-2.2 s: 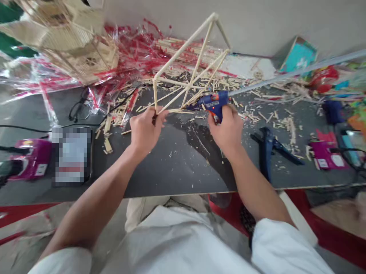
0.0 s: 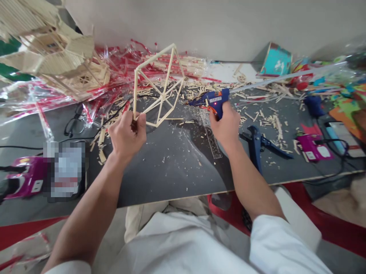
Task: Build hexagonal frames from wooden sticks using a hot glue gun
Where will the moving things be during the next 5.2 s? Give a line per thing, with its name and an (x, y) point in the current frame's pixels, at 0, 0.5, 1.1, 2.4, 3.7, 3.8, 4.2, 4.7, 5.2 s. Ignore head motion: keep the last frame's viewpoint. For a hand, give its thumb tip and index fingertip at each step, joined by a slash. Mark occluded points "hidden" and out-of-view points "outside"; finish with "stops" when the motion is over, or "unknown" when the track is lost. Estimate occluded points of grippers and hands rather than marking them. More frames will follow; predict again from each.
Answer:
hexagonal wooden stick frame: (162, 90) (147, 97) (150, 100) (155, 98) (163, 99) (163, 99) (164, 96) (171, 111) (134, 96)
blue hot glue gun: (213, 100) (199, 108) (196, 111) (206, 107) (202, 108) (202, 108) (222, 99) (221, 103) (231, 96)
left hand: (143, 117)/(138, 123) (126, 109)/(117, 130) (127, 111)/(126, 127) (131, 115)/(129, 125) (142, 121)/(139, 125) (141, 121)/(138, 125) (134, 114)/(132, 119) (147, 121)/(141, 121) (115, 79)/(112, 80)
right hand: (212, 112)/(215, 108) (202, 120)/(201, 113) (201, 122)/(199, 115) (199, 119)/(209, 110) (202, 119)/(202, 111) (202, 119)/(203, 110) (206, 113)/(221, 105) (206, 107)/(212, 109) (211, 106)/(220, 105)

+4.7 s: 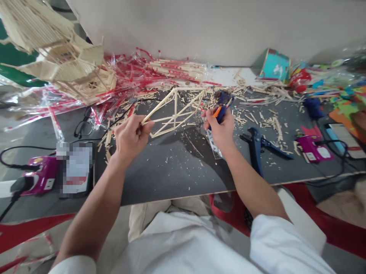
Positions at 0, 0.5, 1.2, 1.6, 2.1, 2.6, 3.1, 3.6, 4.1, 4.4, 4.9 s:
hexagonal wooden stick frame: (174, 114) (142, 101) (151, 96) (157, 97) (160, 98) (161, 97) (162, 98) (158, 95) (158, 102) (164, 105) (161, 105)
blue hot glue gun: (222, 107) (231, 100) (213, 107) (210, 107) (208, 107) (207, 108) (206, 108) (210, 107) (204, 109) (203, 109) (201, 112)
left hand: (152, 123)/(147, 124) (126, 86)/(122, 87) (116, 46)/(124, 70) (134, 54)/(142, 73) (137, 55)/(144, 76) (135, 58)/(147, 67) (146, 68)/(150, 69) (137, 52)/(140, 70) (143, 56)/(155, 84) (152, 63)/(165, 88) (147, 59)/(159, 86)
right hand: (207, 111)/(213, 112) (212, 109)/(220, 108) (207, 119)/(212, 116) (207, 117)/(211, 113) (207, 118)/(209, 111) (207, 119)/(208, 113) (207, 119)/(207, 111) (205, 118)/(211, 113) (204, 120)/(204, 114) stops

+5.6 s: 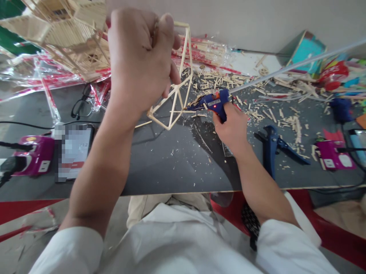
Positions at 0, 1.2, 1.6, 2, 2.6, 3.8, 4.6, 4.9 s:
hexagonal wooden stick frame: (177, 87) (165, 91) (165, 106) (164, 107) (165, 109) (164, 110) (162, 107) (161, 108)
blue hot glue gun: (213, 102) (236, 94) (230, 95) (230, 97) (225, 98) (218, 102) (228, 98) (215, 102)
left hand: (170, 17)/(184, 59) (161, 23)/(170, 58) (161, 50)/(162, 73) (161, 50)/(161, 74) (167, 55)/(166, 78) (170, 51)/(166, 78) (162, 52)/(161, 76) (158, 53)/(160, 75)
right hand: (215, 115)/(215, 108) (223, 104)/(235, 100) (224, 107)/(229, 101) (208, 113)/(230, 105) (221, 111)/(224, 105) (217, 113)/(219, 106) (219, 111)/(226, 105) (214, 114)/(216, 110)

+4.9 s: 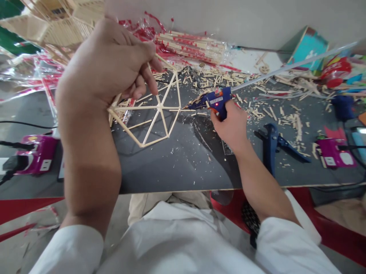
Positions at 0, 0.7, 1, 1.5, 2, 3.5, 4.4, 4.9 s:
hexagonal wooden stick frame: (160, 107) (159, 108) (159, 108) (159, 108) (164, 118) (165, 123) stops
blue hot glue gun: (215, 100) (209, 103) (209, 103) (210, 102) (235, 93) (226, 94) stops
left hand: (156, 51)/(159, 74) (159, 56)/(160, 76) (157, 58)/(158, 77) (156, 56)/(159, 76) (167, 70)/(165, 87) (172, 78)/(169, 96) stops
right hand: (213, 113)/(216, 108) (211, 114)/(212, 103) (210, 115)/(211, 103) (211, 113)/(213, 106) (217, 105)/(232, 97) (220, 106)/(225, 100) (221, 108)/(224, 103) (221, 109)/(224, 104)

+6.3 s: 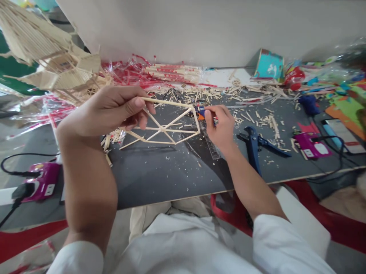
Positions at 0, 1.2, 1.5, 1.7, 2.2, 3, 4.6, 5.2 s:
hexagonal wooden stick frame: (162, 128) (182, 125) (184, 125) (184, 124) (179, 125) (191, 126) (164, 146) (159, 132)
left hand: (150, 103)/(150, 115) (177, 122)/(165, 131) unknown
right hand: (209, 112)/(203, 111) (195, 130)/(200, 127) (192, 130)/(188, 125) (195, 128)/(192, 128) (196, 125)/(204, 126) (199, 122)/(203, 125) (196, 131)/(197, 132) (210, 127)/(212, 134)

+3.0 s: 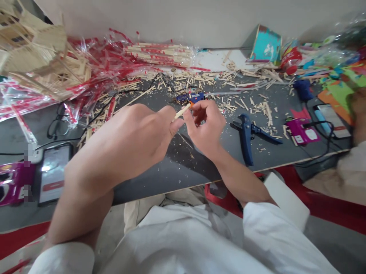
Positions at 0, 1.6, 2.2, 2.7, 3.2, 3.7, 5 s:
hexagonal wooden stick frame: (180, 114) (148, 138) (140, 123) (131, 107) (151, 91) (139, 126) (156, 142)
left hand: (174, 125)/(158, 136) (147, 109)/(135, 119) unknown
right hand: (187, 110)/(193, 113) (184, 120)/(185, 120) (200, 114)/(202, 122) (202, 105)/(209, 111) (207, 92)/(207, 106) (204, 94)/(208, 100) (190, 107)/(192, 107)

